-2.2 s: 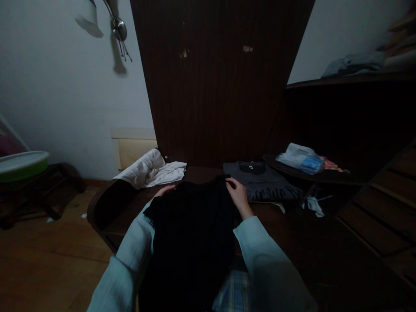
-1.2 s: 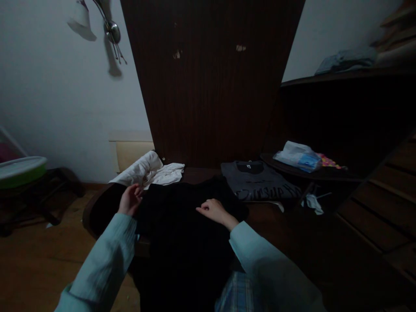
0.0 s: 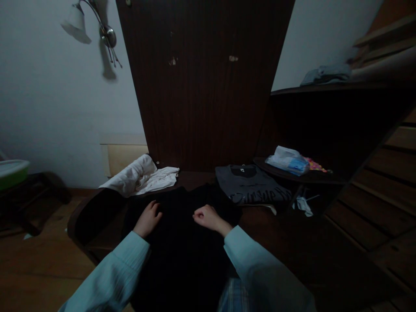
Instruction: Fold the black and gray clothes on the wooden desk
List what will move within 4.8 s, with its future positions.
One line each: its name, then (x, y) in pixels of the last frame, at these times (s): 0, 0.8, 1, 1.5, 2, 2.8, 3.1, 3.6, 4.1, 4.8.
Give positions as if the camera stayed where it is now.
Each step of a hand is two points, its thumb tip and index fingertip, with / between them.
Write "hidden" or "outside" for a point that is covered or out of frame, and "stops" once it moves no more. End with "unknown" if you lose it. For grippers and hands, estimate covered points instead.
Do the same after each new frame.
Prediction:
black T-shirt: (182, 248) (180, 249) (179, 248) (179, 249) (176, 244) (177, 243) (175, 242) (187, 242) (185, 243) (197, 239)
left hand: (159, 212)/(161, 206) (115, 210)/(118, 211) (146, 215)/(151, 213) (152, 215)/(148, 209) (133, 219)/(130, 213) (136, 216)/(131, 210) (135, 215)/(130, 211) (140, 217)/(137, 210) (126, 215)/(126, 220) (138, 217)/(137, 211)
right hand: (194, 217)/(200, 224) (194, 218)/(199, 225) (195, 218)/(200, 225) (194, 216)/(200, 223) (208, 202)/(207, 199) (230, 217)/(234, 219) (240, 200)/(242, 199) (253, 169)/(254, 165) (233, 228)/(237, 234) (259, 222)/(261, 216)

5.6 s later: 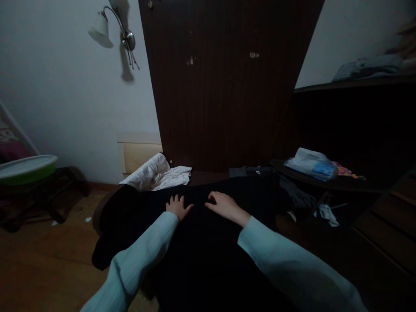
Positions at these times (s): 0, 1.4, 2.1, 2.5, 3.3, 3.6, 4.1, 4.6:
left hand: (191, 203)/(182, 197) (204, 199)/(197, 190) (208, 204)/(203, 194) (209, 206)/(208, 197) (133, 215)/(135, 203) (132, 206)/(135, 203) (126, 186)/(126, 185) unknown
right hand: (206, 206)/(208, 202) (215, 195)/(223, 189) (209, 207)/(212, 200) (208, 199)/(214, 195) (211, 202)/(214, 195) (212, 203)/(215, 196) (180, 232)/(175, 213) (184, 222)/(178, 217)

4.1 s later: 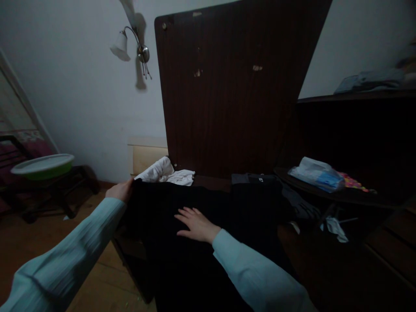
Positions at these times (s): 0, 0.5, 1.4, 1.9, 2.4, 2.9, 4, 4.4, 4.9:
black T-shirt: (209, 248) (210, 245) (210, 245) (210, 249) (212, 250) (212, 254) (204, 254) stops
right hand: (180, 233)/(177, 215) (184, 224)/(179, 219) (197, 213)/(190, 209) (194, 213)/(194, 202) (195, 214)/(191, 207) (196, 213)/(195, 202) (198, 210)/(199, 202) (193, 215)/(192, 211) (195, 215)/(191, 209)

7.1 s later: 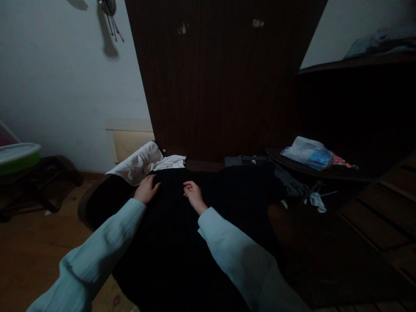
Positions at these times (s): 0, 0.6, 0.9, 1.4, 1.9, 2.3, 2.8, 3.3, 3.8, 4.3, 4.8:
black T-shirt: (200, 231) (202, 233) (202, 235) (202, 236) (202, 235) (202, 235) (197, 228) (190, 230) (195, 229) (196, 231) (198, 230)
left hand: (160, 183)/(157, 176) (147, 200)/(146, 190) (144, 196)/(147, 194) (143, 196)/(148, 195) (142, 197)/(146, 196) (145, 206)/(150, 199) (190, 175)/(190, 181) (188, 179)/(187, 186) (189, 179)/(188, 187) (189, 179)/(188, 186) (193, 182)/(192, 187)
right hand: (185, 189)/(181, 186) (186, 191)/(181, 189) (174, 199)/(170, 197) (163, 217)/(163, 219) (165, 215)/(165, 214) (179, 197)/(177, 197) (192, 186)/(188, 186) (215, 179)/(210, 180) (282, 191)/(286, 192) (299, 195)/(299, 198) (280, 183)/(282, 182)

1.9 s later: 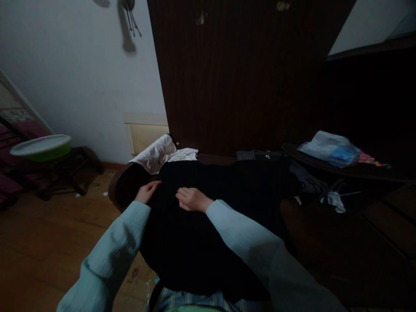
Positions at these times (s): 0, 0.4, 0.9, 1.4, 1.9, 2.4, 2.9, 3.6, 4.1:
black T-shirt: (213, 222) (212, 222) (208, 216) (202, 216) (206, 216) stops
left hand: (160, 183)/(162, 184) (161, 192)/(165, 186) (203, 167)/(202, 173) (200, 170)/(199, 177) (201, 171)/(200, 178) (201, 171)/(200, 177) (205, 173)/(204, 178) (209, 173)/(210, 176) (219, 186)/(217, 184)
right hand: (179, 201)/(179, 201) (192, 187)/(190, 186) (204, 177)/(200, 177) (227, 171)/(222, 172) (296, 186)/(300, 188) (314, 191)/(314, 195) (295, 178)/(297, 177) (241, 205)/(239, 206) (236, 164)/(227, 163)

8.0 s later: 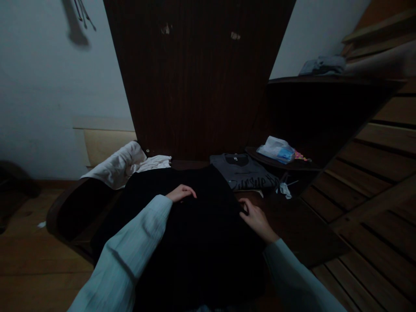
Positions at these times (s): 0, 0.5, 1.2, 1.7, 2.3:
left hand: (193, 194)/(195, 198) (190, 192)/(194, 194) (196, 194)/(200, 188) (200, 202)/(200, 188) (199, 201)/(199, 189)
right hand: (242, 212)/(238, 203) (240, 212)/(238, 202) (236, 186)/(234, 186) (212, 171)/(211, 170) (196, 184)/(194, 180)

